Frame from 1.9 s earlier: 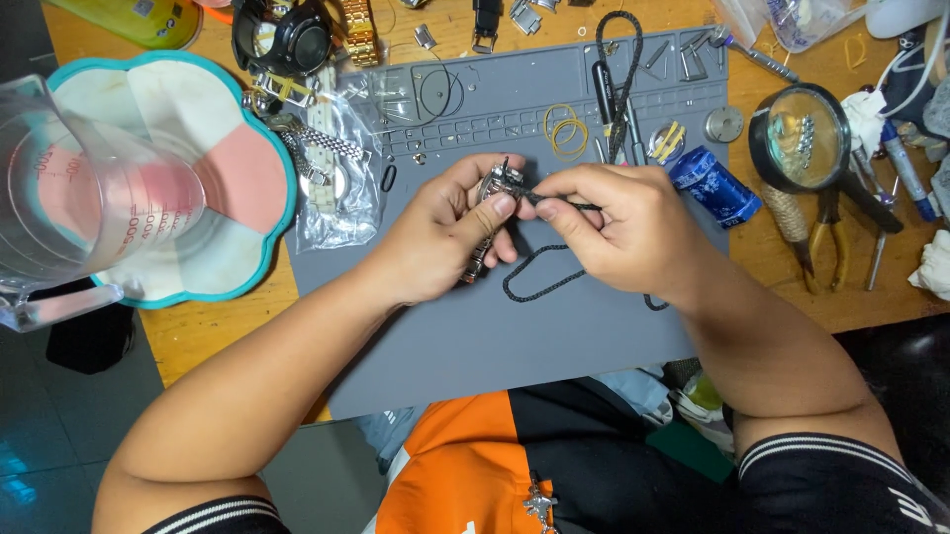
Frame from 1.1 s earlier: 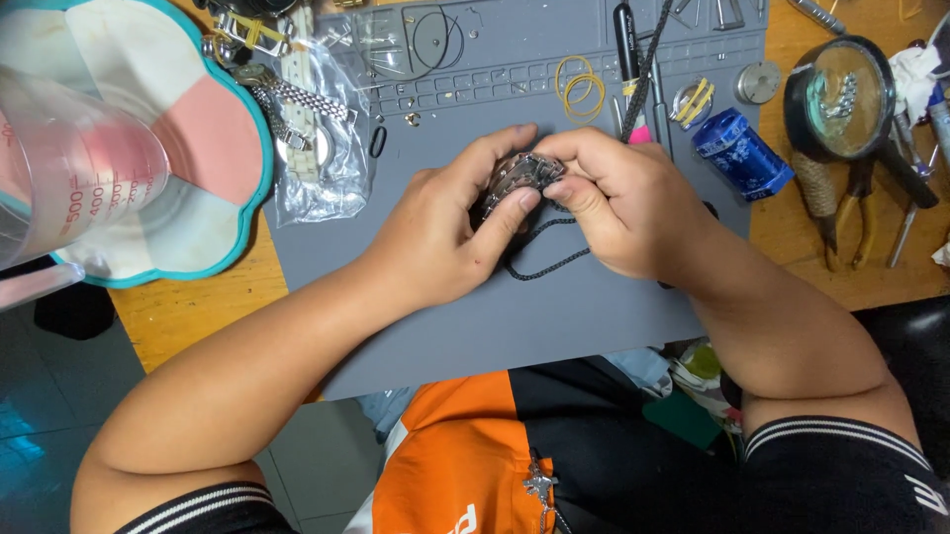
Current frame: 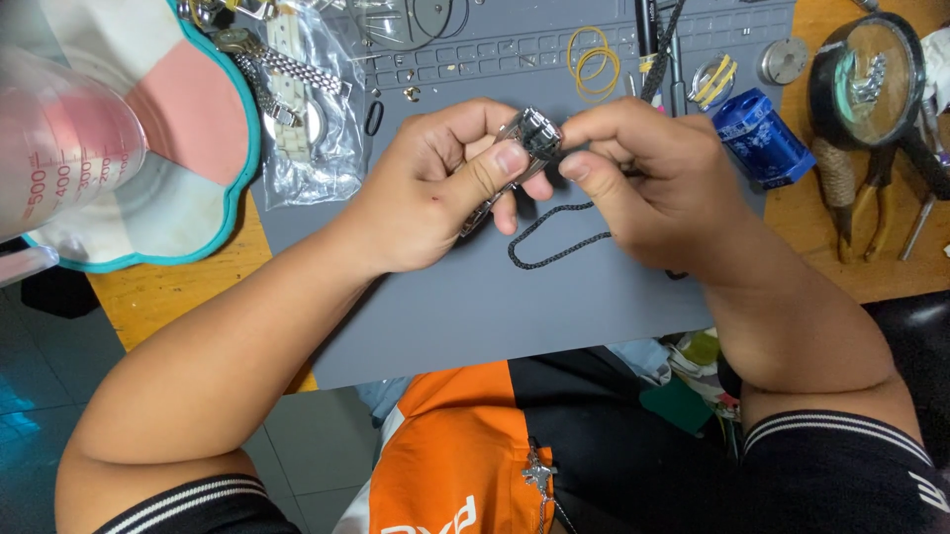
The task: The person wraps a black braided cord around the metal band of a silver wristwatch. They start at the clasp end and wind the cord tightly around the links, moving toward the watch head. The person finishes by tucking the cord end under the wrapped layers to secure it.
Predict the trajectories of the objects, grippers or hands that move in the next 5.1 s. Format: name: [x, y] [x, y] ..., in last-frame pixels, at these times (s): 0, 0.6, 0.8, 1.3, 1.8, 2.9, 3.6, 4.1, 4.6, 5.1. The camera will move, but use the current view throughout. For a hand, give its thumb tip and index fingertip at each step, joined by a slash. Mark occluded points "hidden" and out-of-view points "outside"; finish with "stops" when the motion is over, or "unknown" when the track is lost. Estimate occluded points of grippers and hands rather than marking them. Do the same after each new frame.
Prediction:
silver metal-band wristwatch: [520, 148] [514, 153] [515, 158] [518, 160] [526, 216] [563, 283] [528, 191] [558, 226] [533, 202] [506, 159]
black braided cord: [579, 205] [589, 203] [594, 201] [598, 198] [597, 198] [588, 262] [573, 244] [599, 230] [554, 252] [548, 206]
left hand: [521, 151]/[539, 159] [511, 141]/[533, 161] [511, 147]/[530, 175] [511, 150]/[524, 186] [525, 200]/[544, 223] [568, 299]/[543, 318] [544, 204]/[512, 201] [559, 234]/[526, 230] [540, 213]/[541, 195] [527, 164]/[541, 135]
right hand: [574, 155]/[567, 148] [596, 146]/[583, 140] [601, 141]/[590, 142] [627, 109]/[613, 118] [608, 135]/[587, 123] [557, 213]/[543, 179] [580, 206]/[569, 194] [586, 155]/[590, 126] [560, 219]/[559, 216] [569, 216]/[566, 230]

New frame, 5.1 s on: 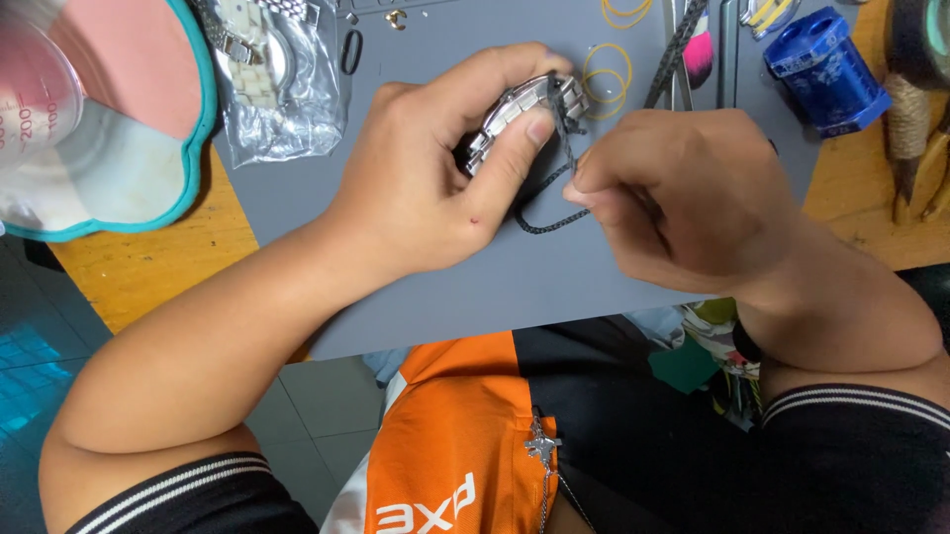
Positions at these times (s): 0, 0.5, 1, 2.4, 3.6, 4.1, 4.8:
silver metal-band wristwatch: [517, 110] [534, 97] [558, 131] [526, 118] [567, 129] [565, 180] [537, 164]
black braided cord: [567, 168] [580, 161] [617, 155] [590, 224] [622, 210] [605, 209] [588, 227]
left hand: [543, 117]/[562, 77] [535, 107]/[571, 65] [547, 131]/[593, 91] [547, 128]/[565, 96] [563, 118]/[595, 118] [589, 194]/[555, 185] [569, 169]/[578, 148]
right hand: [592, 180]/[588, 197] [592, 132]/[611, 116] [640, 110]/[657, 88] [593, 140]/[577, 141] [623, 129]/[627, 110] [595, 141]/[593, 123] [587, 149]/[565, 148]

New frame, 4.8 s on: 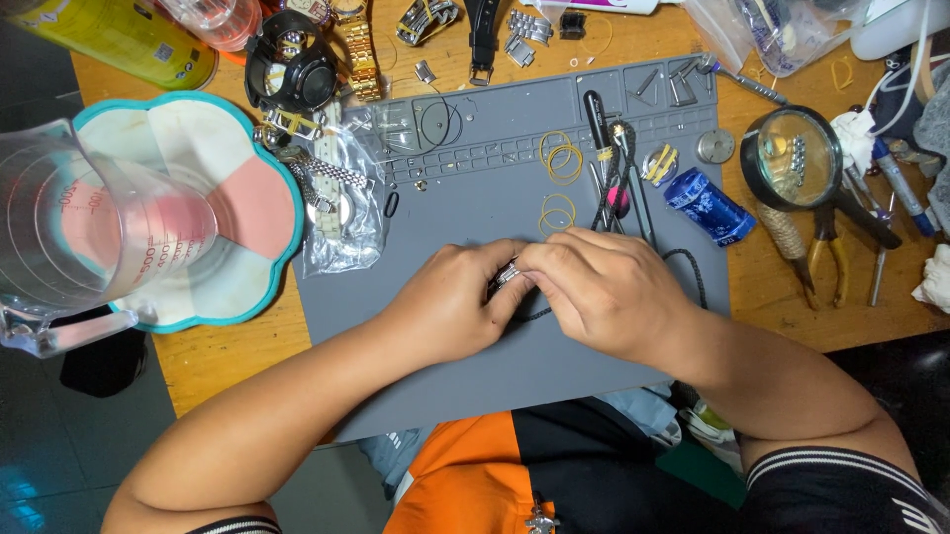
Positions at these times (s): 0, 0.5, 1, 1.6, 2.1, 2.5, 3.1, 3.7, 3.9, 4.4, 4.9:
silver metal-band wristwatch: [508, 274] [506, 238] [509, 235] [507, 241] [517, 265] [511, 232] [503, 223] [513, 240] [507, 230] [487, 207] [522, 268]
black braided cord: [540, 313] [543, 308] [552, 264] [560, 265] [578, 243] [578, 246] [560, 260] [578, 242] [574, 240] [550, 264] [565, 292]
left hand: [529, 276]/[537, 264] [522, 247]/[535, 232] [513, 228]/[530, 223] [512, 224]/[533, 227] [532, 277]/[537, 263] [514, 243]/[525, 238] [507, 235]/[518, 213] [514, 250]/[532, 244] [508, 241]/[528, 229] [502, 214]/[504, 211] [526, 280]/[524, 264]
right hand: [534, 263]/[520, 262] [540, 257]/[528, 250] [549, 227]/[554, 229] [556, 217]/[559, 214] [603, 182]/[592, 185] [631, 159]/[622, 179] [578, 236]/[536, 176] [646, 140]/[637, 160] [615, 170]/[590, 117] [555, 238]/[552, 227] [536, 238]/[533, 241]

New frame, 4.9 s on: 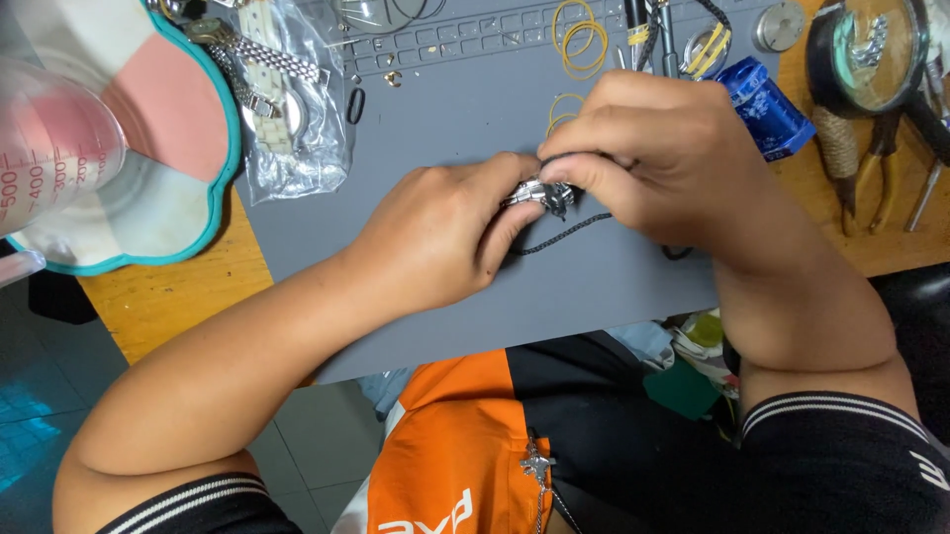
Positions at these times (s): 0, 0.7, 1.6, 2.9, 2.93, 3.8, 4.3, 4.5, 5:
silver metal-band wristwatch: [530, 193] [525, 191] [486, 123] [521, 187] [523, 187] [484, 114] [497, 166] [512, 193] [515, 192]
black braided cord: [582, 224] [587, 220] [561, 186] [572, 227] [573, 227] [554, 188] [554, 238] [558, 233] [574, 226]
left hand: [535, 209]/[532, 187] [532, 208]/[539, 180] [501, 140]/[514, 78] [523, 203]/[543, 169] [525, 205]/[537, 173] [499, 122]/[502, 119] [516, 176]/[511, 160] [525, 209]/[502, 206] [538, 213]/[542, 202]
right hand: [547, 153]/[544, 157] [566, 115]/[565, 131] [556, 136]/[552, 140] [538, 168]/[552, 177] [537, 168]/[553, 175] [554, 153]/[549, 139] [535, 174]/[561, 175] [534, 182]/[550, 182] [559, 152]/[553, 165]

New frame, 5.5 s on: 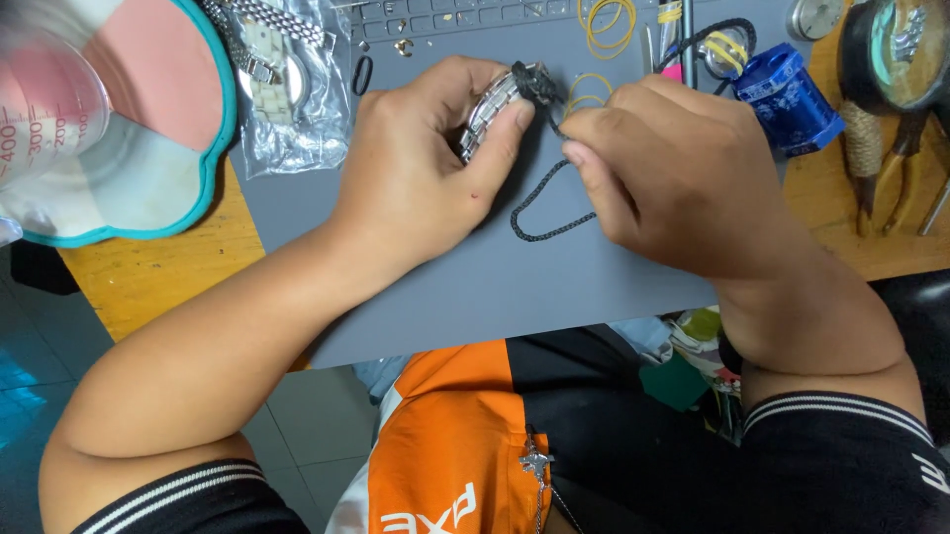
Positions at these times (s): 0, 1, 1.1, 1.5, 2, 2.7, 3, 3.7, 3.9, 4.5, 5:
silver metal-band wristwatch: [494, 107] [547, 184] [541, 171] [526, 120] [499, 93] [502, 121] [520, 165] [558, 197] [557, 192] [502, 80] outside
black braided cord: [564, 163] [585, 212] [594, 211] [586, 214] [560, 157] [555, 162] [566, 223] [618, 207] [624, 202] [572, 146] [556, 141]
left hand: [522, 111]/[514, 104] [554, 200]/[554, 167] [561, 190]/[568, 158] [543, 142]/[562, 78] [520, 96]/[545, 61] [526, 127]/[547, 97] [542, 169]/[557, 145] [571, 216]/[562, 184] [569, 214]/[574, 185] [525, 88]/[525, 90] outside
right hand: [582, 134]/[580, 144] [583, 128]/[583, 150] [596, 111]/[590, 134] [592, 107]/[585, 119] [570, 131]/[570, 133] [572, 156]/[577, 148] [560, 187]/[578, 176] [579, 144]/[595, 166] [591, 127]/[603, 146] [584, 113]/[585, 111] [577, 119]/[586, 124]

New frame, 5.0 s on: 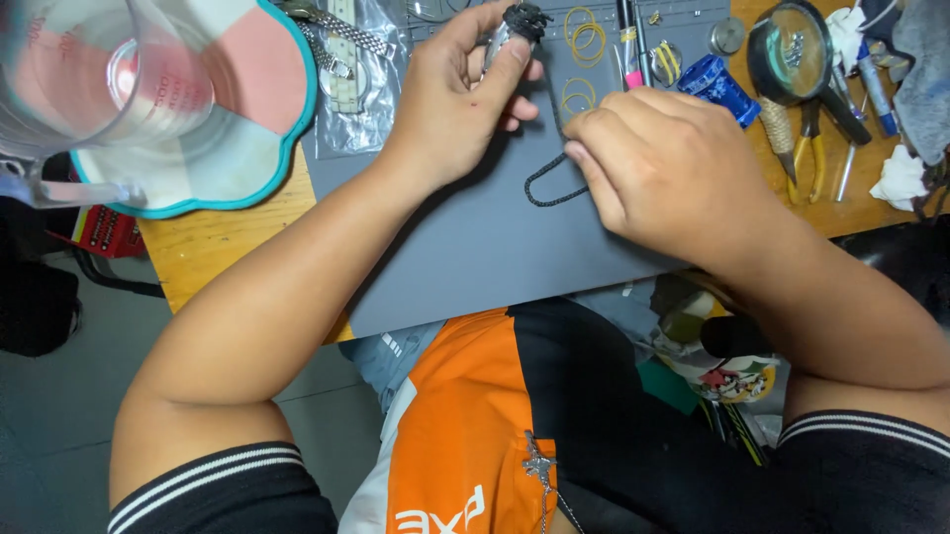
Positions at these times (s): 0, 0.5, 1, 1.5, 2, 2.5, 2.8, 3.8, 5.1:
silver metal-band wristwatch: [502, 44] [507, 60] [506, 62] [529, 57] [542, 46] [606, 83] [601, 54] [588, 70] [615, 73]
black braided cord: [561, 157] [604, 206] [614, 208] [631, 195] [580, 170] [620, 157] [641, 160] [639, 163] [625, 154]
left hand: [522, 43]/[531, 16] [524, 50]/[533, 60] [520, 46]/[524, 59] [544, 54]/[559, 46] [543, 55]/outside [588, 108]/[599, 40] [601, 88]/outside [623, 92]/[581, 61] [597, 100]/[604, 33]
right hand: [576, 139]/[583, 143] [640, 386]/[610, 323] [627, 388]/[583, 336] [576, 65]/[562, 74] [570, 90]/[564, 70] [625, 94]/[627, 125] [632, 60]/[648, 96] [640, 89]/[624, 118] [601, 106]/[598, 85]

